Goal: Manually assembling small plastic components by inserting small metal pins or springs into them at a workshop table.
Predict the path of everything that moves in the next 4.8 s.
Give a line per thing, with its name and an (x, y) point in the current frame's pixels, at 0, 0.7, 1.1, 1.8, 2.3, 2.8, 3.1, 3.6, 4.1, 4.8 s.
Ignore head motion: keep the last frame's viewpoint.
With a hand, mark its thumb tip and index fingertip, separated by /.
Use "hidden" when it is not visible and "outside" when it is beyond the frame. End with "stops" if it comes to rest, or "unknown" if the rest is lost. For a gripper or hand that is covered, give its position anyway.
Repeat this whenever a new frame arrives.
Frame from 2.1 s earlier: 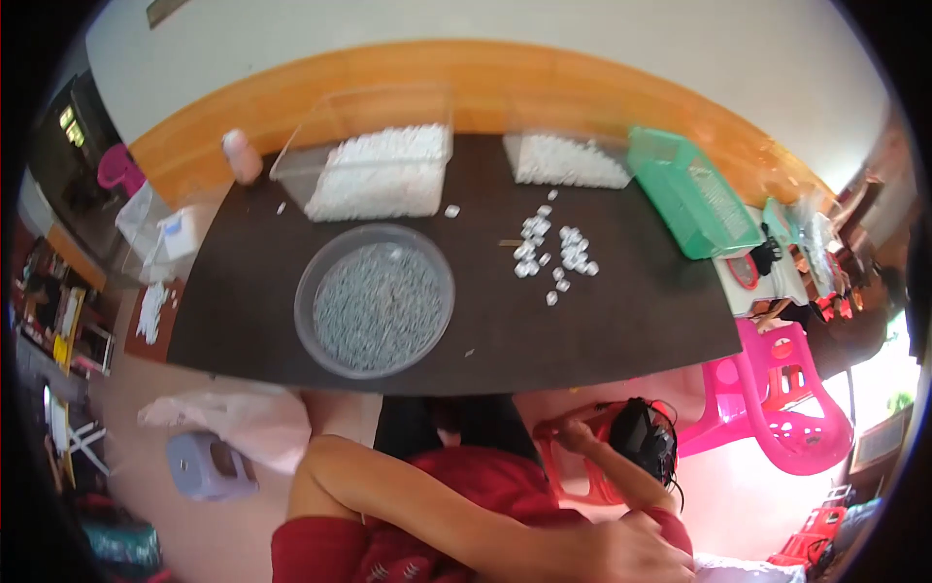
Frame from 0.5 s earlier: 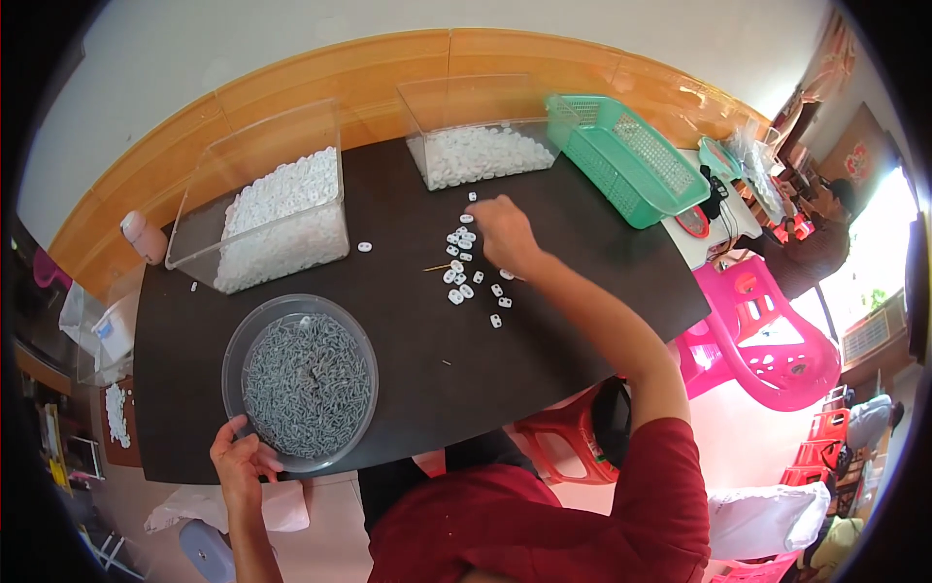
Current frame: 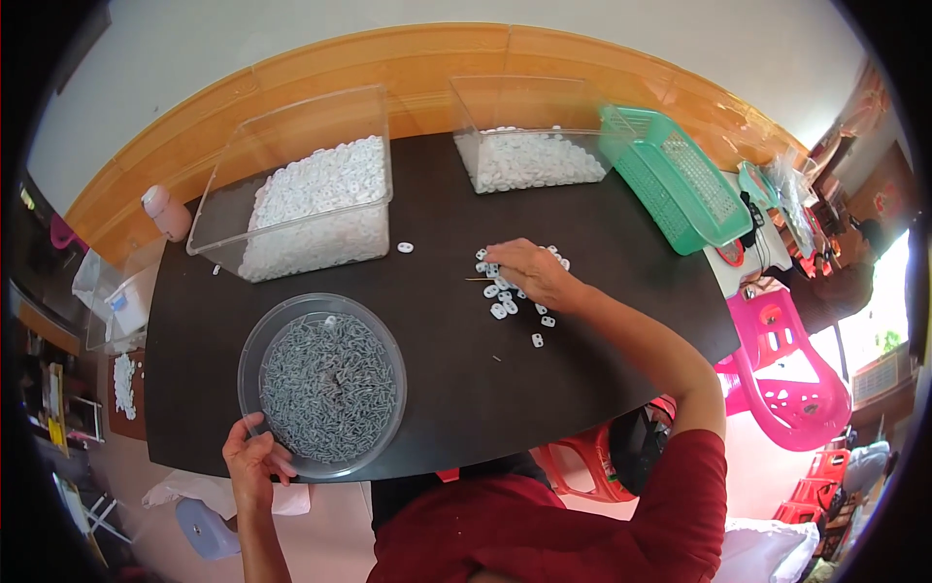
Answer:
round clear bowl of metal pins: (322, 385) (325, 385) (323, 383) (320, 382) (327, 382) (321, 383) (322, 386) (332, 384) (385, 369) (581, 278)
pile of white plastic pieces: (513, 287) (517, 295) (519, 292) (500, 314) (500, 314) (491, 311) (469, 303) (438, 313) (423, 311) (403, 309)
wooden toothpick: (476, 278) (476, 278) (476, 278) (476, 278) (476, 278) (476, 278) (452, 323) (426, 330) (408, 332) (391, 334)
left hand: (265, 433)/(259, 417) (267, 430)/(261, 414) (264, 431)/(259, 414) (264, 433)/(259, 411) (271, 443)/(265, 418) (262, 441)/(256, 418) (266, 444)/(260, 420) (267, 448)/(262, 420) (292, 441)/(286, 406) (512, 291)/(504, 271)
right hand: (502, 275)/(487, 259) (518, 251)/(505, 244) (518, 253)/(505, 240) (598, 209)/(568, 209) (553, 257)/(522, 258) (504, 387)/(508, 315) (471, 334)/(466, 271) (431, 349)/(419, 301) (447, 321)/(445, 278) (459, 298)/(418, 289)

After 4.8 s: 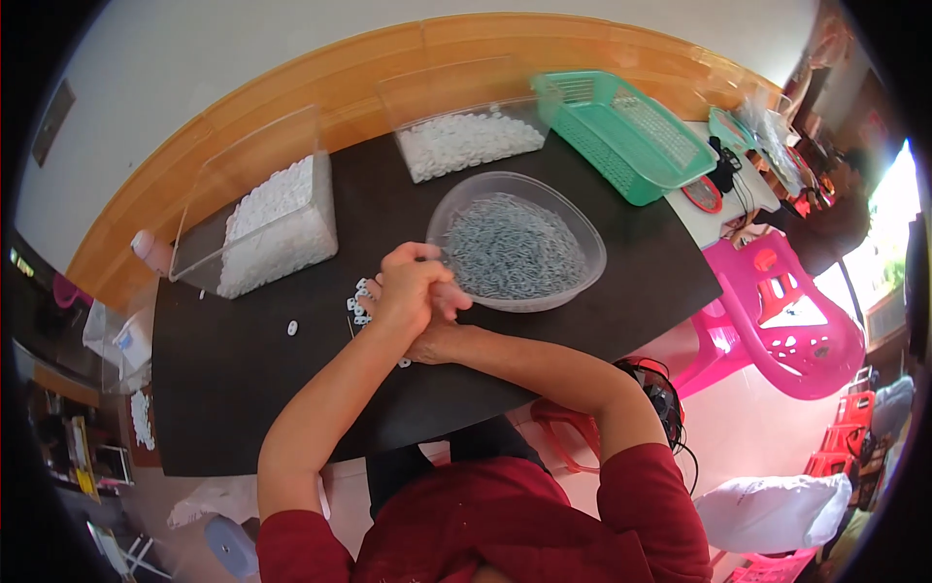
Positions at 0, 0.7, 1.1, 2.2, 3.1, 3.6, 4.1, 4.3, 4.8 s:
round clear bowl of metal pins: (515, 243) (527, 261) stops
smaller clear bin of white parts: (465, 122) (466, 112) (455, 128) (416, 147) stops
pile of white plastic pieces: (366, 305) (369, 330) (364, 322) (373, 332) stops
small white two-hole plastic block: hidden hidden hidden (452, 265) (357, 385) (370, 391) stops
left hand: (444, 267)/(439, 251) (434, 140)/(430, 120) (401, 135)/(402, 140) (413, 292)/(416, 274) (364, 390)/(363, 387) (374, 392)/(370, 385) (378, 388)/(374, 383) stops
right hand: (416, 287)/(376, 284) (364, 350)/(361, 300) (365, 354)/(361, 306) (500, 316)/(498, 302) (452, 350)/(446, 339) (448, 348)/(444, 338) (445, 351)/(443, 337) (437, 349)/(429, 333) (430, 338)/(428, 329)

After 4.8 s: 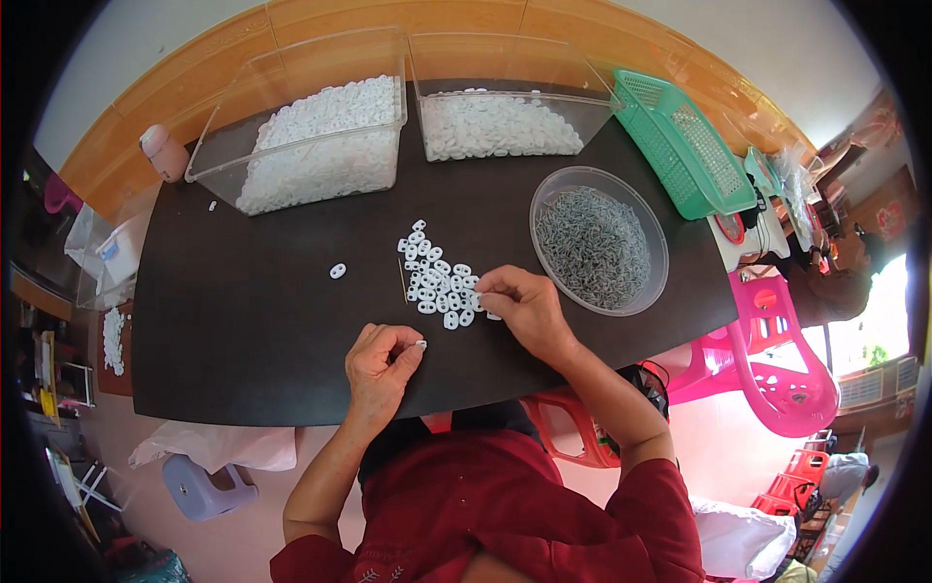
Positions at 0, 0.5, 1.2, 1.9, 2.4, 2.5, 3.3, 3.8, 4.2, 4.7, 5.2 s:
white oval plastic piece: (479, 297) (546, 61) hidden hidden hidden hidden hidden hidden hidden hidden hidden
small metal pin: hidden hidden hidden hidden hidden hidden hidden hidden (485, 300) (433, 348) (437, 347)
right hand: (485, 299)/(484, 290) (550, 56)/(560, 49) (517, 311)/(516, 304) (503, 296)/(501, 287) (463, 284)/(461, 279) (451, 281)/(449, 273) (505, 288)/(501, 283) (498, 298)/(505, 300) (492, 307)/(498, 303) (443, 352)/(439, 339) (443, 352)/(441, 339)

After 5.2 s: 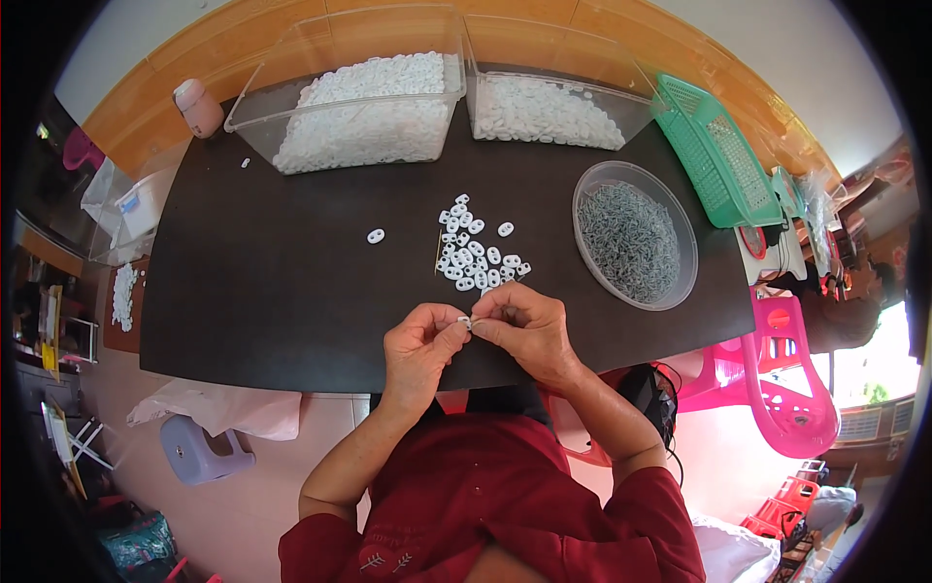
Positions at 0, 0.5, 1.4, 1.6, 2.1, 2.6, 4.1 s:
small white two-hole plastic block: (465, 321) (453, 315) (440, 317) (440, 314) (420, 310) (381, 300) (517, 277)
small metal pin: (472, 321) (460, 314) (448, 317) (447, 312) (432, 308) (391, 294) hidden
left hand: (464, 322)/(465, 320) (450, 317)/(454, 313) (438, 318)/(441, 316) (436, 316)/(439, 313) (418, 311)/(421, 310) (376, 300)/(379, 299) (522, 283)/(520, 272)
right hand: (477, 326)/(476, 313) (464, 321)/(464, 309) (457, 318)/(454, 310) (460, 310)/(455, 305) (464, 283)/(461, 277) (426, 236)/(421, 230) (539, 294)/(547, 290)

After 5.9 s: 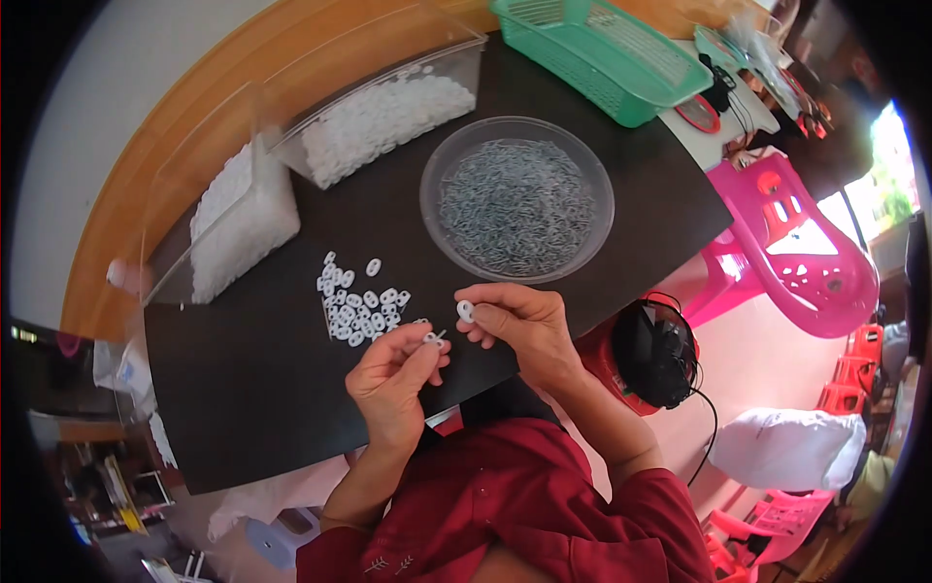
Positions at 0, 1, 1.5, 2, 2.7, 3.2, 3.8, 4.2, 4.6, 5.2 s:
small white two-hole plastic block: (433, 340) (387, 361) (390, 365) (393, 360) (396, 359) (400, 356) (402, 355) (402, 354) (402, 354) (393, 359)
white oval two-hole plastic cover: (466, 310) (417, 336) (418, 342) (408, 346) (407, 345) (406, 346) (401, 349) (400, 348) (399, 347) (390, 350)
small metal pin: (441, 332) (396, 355) (400, 359) (401, 356) hidden hidden hidden hidden hidden hidden
left hand: (426, 343)/(420, 326) (387, 367)/(380, 351) (391, 370)/(384, 354) (395, 366)/(388, 349) (399, 363)/(390, 348) (403, 359)/(389, 339) (403, 361)/(390, 337) (401, 360)/(389, 334) (404, 357)/(390, 331) (382, 363)/(377, 339)
right hand: (480, 310)/(464, 295) (426, 330)/(409, 329) (418, 333)/(406, 336) (417, 346)/(402, 333) (415, 345)/(404, 334) (416, 344)/(405, 333) (418, 351)/(401, 338) (418, 350)/(397, 335) (417, 349)/(397, 335) (401, 368)/(383, 336)

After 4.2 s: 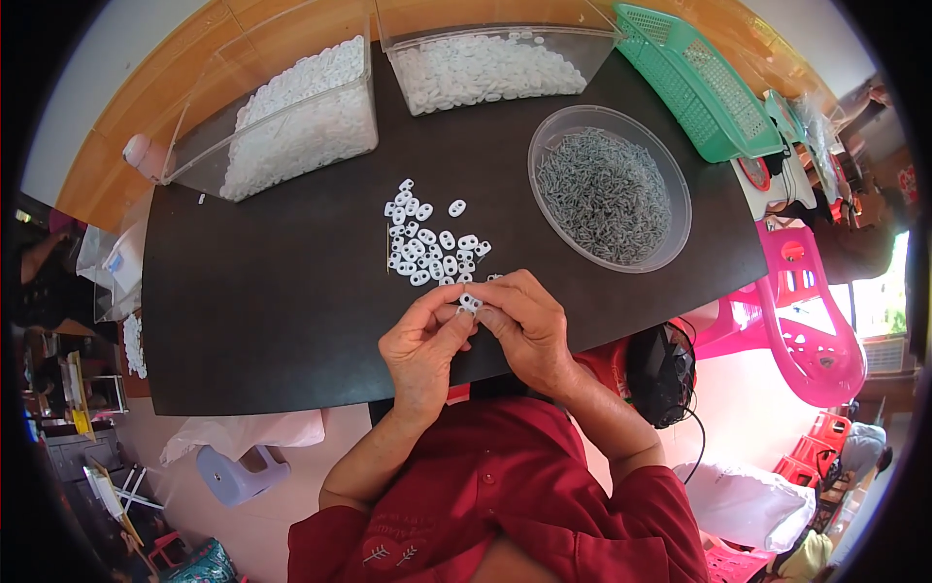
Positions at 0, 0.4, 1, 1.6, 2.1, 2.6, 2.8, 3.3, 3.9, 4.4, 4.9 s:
small white two-hole plastic block: (467, 309) (467, 308) (463, 312) (455, 316) (454, 313) (450, 313) (450, 314) (444, 320) (436, 327) (429, 332) (415, 331)
white oval two-hole plastic cover: (469, 302) (468, 301) (460, 301) (454, 304) (452, 302) (449, 302) (449, 304) (443, 311) (434, 318) (427, 323) (414, 322)
left hand: (465, 314)/(458, 285) (468, 313)/(458, 282) (449, 314)/(448, 286) (443, 320)/(436, 292) (444, 315)/(440, 289) (439, 316)/(436, 290) (440, 317)/(434, 286) (437, 321)/(431, 295) (425, 325)/(423, 308) (420, 331)/(416, 313) (405, 331)/(402, 313)
right hand: (485, 308)/(472, 287) (485, 308)/(472, 287) (463, 324)/(460, 284) (457, 329)/(456, 287) (456, 323)/(454, 286) (452, 323)/(453, 282) (450, 323)/(451, 285) (440, 329)/(446, 292) (432, 334)/(438, 297) (424, 339)/(430, 303) (415, 341)/(418, 305)

